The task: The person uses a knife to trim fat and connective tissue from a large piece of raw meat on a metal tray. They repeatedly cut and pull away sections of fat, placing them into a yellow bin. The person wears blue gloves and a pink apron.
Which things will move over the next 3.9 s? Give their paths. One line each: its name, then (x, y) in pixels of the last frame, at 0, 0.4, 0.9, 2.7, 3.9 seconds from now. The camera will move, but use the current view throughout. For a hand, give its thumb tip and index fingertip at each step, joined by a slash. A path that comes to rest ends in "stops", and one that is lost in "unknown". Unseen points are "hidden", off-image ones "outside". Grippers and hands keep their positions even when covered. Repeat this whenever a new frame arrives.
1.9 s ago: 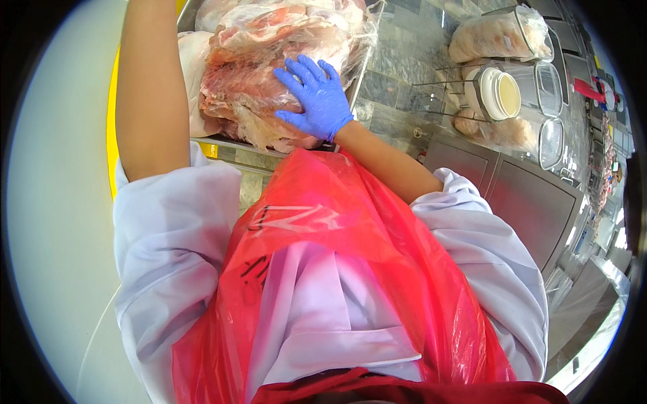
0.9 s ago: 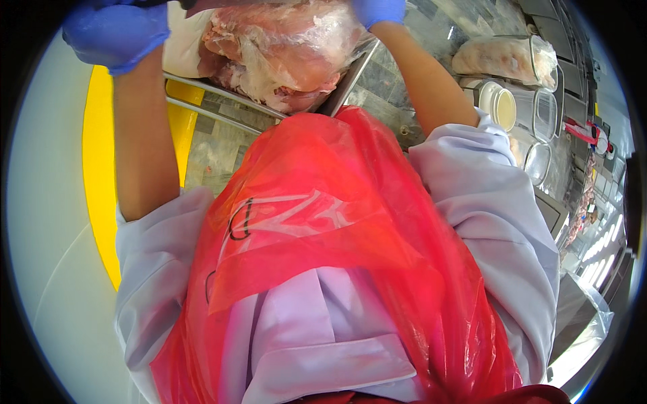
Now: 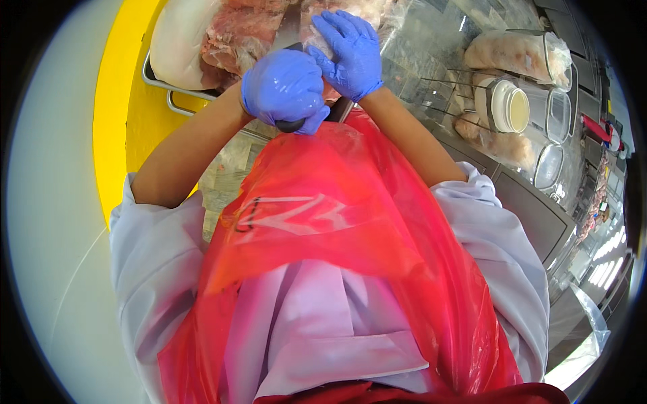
black-handled knife: (291, 53) (281, 45) (264, 34) (270, 30) hidden
right hand: (308, 53)/(314, 21) (295, 50)/(308, 13) (297, 52)/(310, 14) outside (286, 55)/(297, 12)

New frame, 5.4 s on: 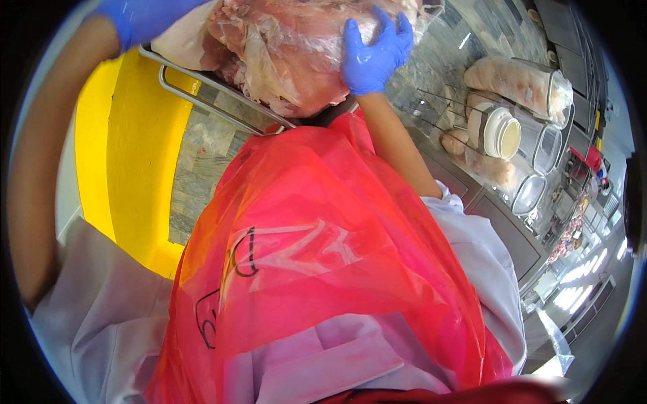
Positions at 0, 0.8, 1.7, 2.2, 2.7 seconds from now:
black-handled knife: hidden (218, 34) (196, 28) (215, 47) hidden
left hand: outside (195, 58)/(206, 29) (173, 59)/(192, 19) (212, 83)/(218, 49) outside
right hand: (342, 27)/(374, 8) (338, 24)/(376, 2) outside outside outside

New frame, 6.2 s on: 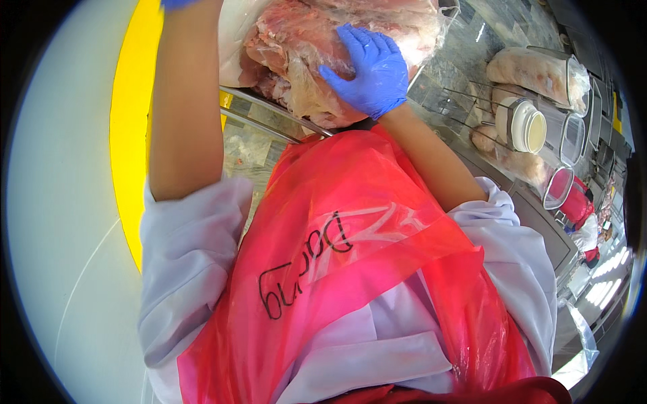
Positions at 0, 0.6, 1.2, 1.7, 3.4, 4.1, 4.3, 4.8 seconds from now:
black-handled knife: hidden (227, 50) (141, 83) (144, 70) hidden (405, 28) (465, 39) outside
right hand: (325, 67)/(343, 29) (349, 4)/(364, 13) outside (343, 45)/(351, 35) (333, 59)/(358, 15) (393, 82)/(407, 48) (444, 50)/(446, 27) outside

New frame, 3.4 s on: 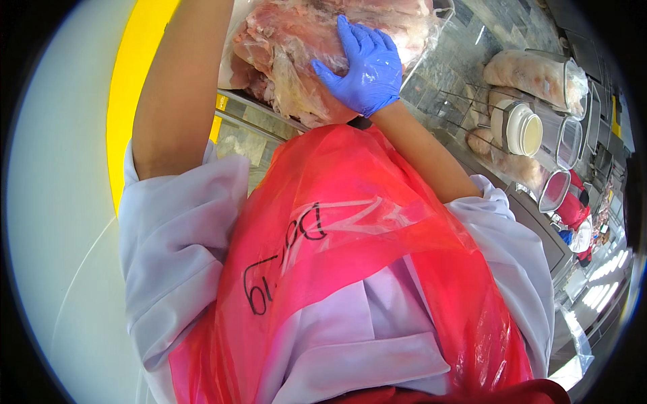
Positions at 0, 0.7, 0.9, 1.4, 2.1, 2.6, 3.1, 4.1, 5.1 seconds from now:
black-handled knife: hidden (382, 30) (444, 38) outside outside outside outside (532, 141) (531, 179)
thin scrap of fatty membrane: hidden hidden hidden hidden hidden hidden (268, 68) (355, 152) (513, 125)
right hand: (316, 62)/(341, 18) (375, 85)/(389, 50) (422, 51)/(425, 26) outside outside outside outside (575, 167)/(569, 157) (542, 179)/(540, 177)

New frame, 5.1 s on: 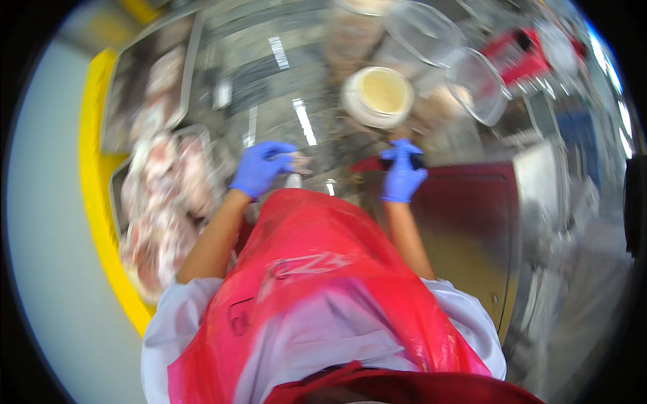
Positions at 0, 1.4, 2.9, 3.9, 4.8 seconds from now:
black-handled knife: (386, 163) (352, 142) (138, 279) hidden hidden
left hand: (288, 157)/(291, 150) (339, 131)/(347, 150) (140, 294)/(133, 278) (118, 275)/(114, 255) (115, 266)/(116, 258)
right hand: (401, 141)/(395, 145) (336, 136)/(345, 113) (160, 265)/(151, 252) (158, 272)/(146, 259) (164, 259)/(157, 233)

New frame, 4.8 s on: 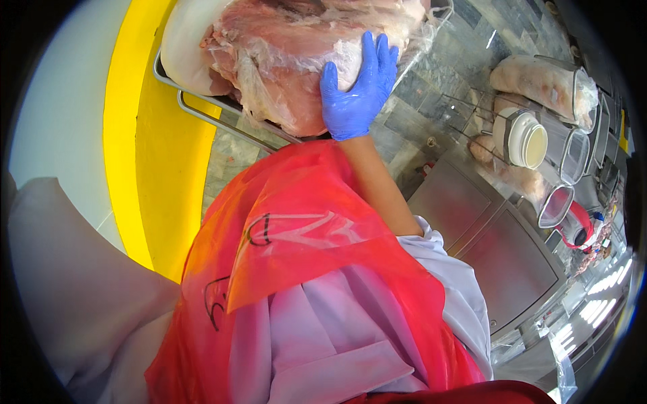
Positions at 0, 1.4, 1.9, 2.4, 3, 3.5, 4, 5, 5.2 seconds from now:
black-handled knife: hidden (252, 38) hidden hidden (242, 34) (239, 40) (235, 39) (247, 52) (252, 38)
left hand: outside (219, 54)/(230, 53) unknown
right hand: (329, 64)/(374, 35) (316, 75)/(356, 49) (280, 70)/(314, 34) (291, 71)/(311, 40) (342, 14)/(367, 15) (371, 16)/(380, 22) (388, 22)/(389, 29) (388, 28)/(390, 37) (377, 31)/(381, 35)

